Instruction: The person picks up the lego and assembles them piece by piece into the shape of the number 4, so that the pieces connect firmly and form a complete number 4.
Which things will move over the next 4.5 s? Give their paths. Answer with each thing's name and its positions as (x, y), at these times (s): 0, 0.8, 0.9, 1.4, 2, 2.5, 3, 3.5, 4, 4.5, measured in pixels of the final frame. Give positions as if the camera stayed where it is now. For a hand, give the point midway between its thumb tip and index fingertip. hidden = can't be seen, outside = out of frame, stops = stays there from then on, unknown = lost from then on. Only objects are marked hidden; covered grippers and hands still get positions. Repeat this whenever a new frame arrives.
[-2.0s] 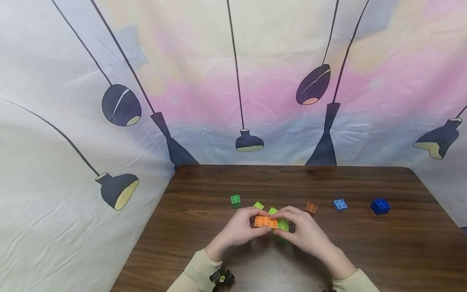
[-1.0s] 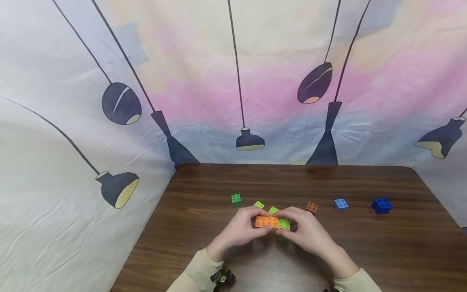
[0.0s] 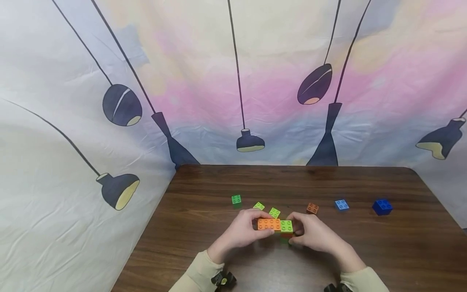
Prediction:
lime green square lego plate: (274, 213) (274, 213) (274, 213) (274, 213) (274, 213) (274, 213) (272, 207) (262, 204) (261, 220) hidden
left hand: (269, 227) (250, 209) (250, 208) (257, 207) (268, 211) (269, 213) (267, 208) (258, 208) (256, 225) (259, 230)

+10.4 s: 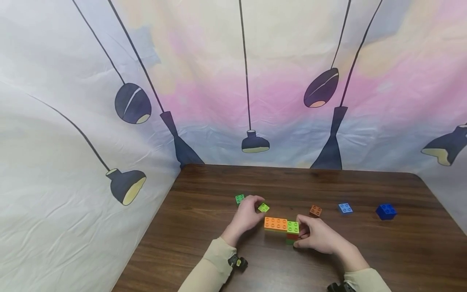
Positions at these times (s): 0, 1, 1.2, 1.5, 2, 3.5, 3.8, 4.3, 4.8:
lime green square lego plate: (263, 208) (264, 208) (264, 208) (264, 208) (264, 197) (293, 223) stops
left hand: (259, 209) (260, 209) (261, 209) (260, 209) (260, 200) (289, 227) stops

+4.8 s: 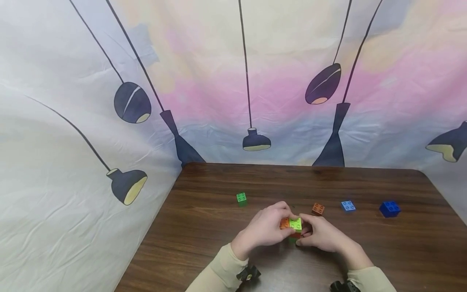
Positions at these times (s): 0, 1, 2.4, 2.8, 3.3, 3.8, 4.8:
left hand: (291, 227) (291, 228) (264, 203) (237, 195) (236, 199) (235, 200) (234, 203)

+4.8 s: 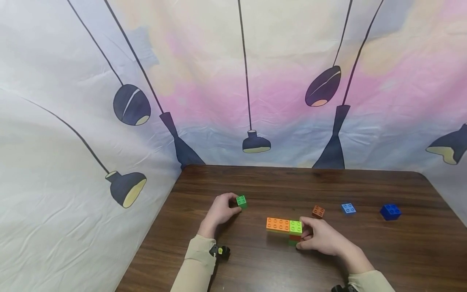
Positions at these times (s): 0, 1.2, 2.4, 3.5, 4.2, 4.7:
green square lego brick: (242, 201) (269, 215) (272, 218) stops
left hand: (234, 205) (263, 218) (267, 223) stops

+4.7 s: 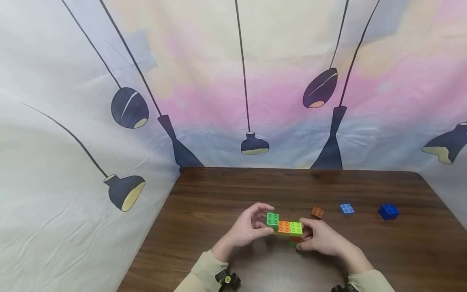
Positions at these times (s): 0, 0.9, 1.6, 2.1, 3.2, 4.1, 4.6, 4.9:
dark blue square lego brick: (388, 212) (388, 212) (388, 212) (386, 210) (386, 212) (331, 200) (303, 217) (300, 221)
right hand: (293, 243) (292, 243) (363, 194) (382, 206) (386, 215) (325, 202) (295, 221) (291, 225)

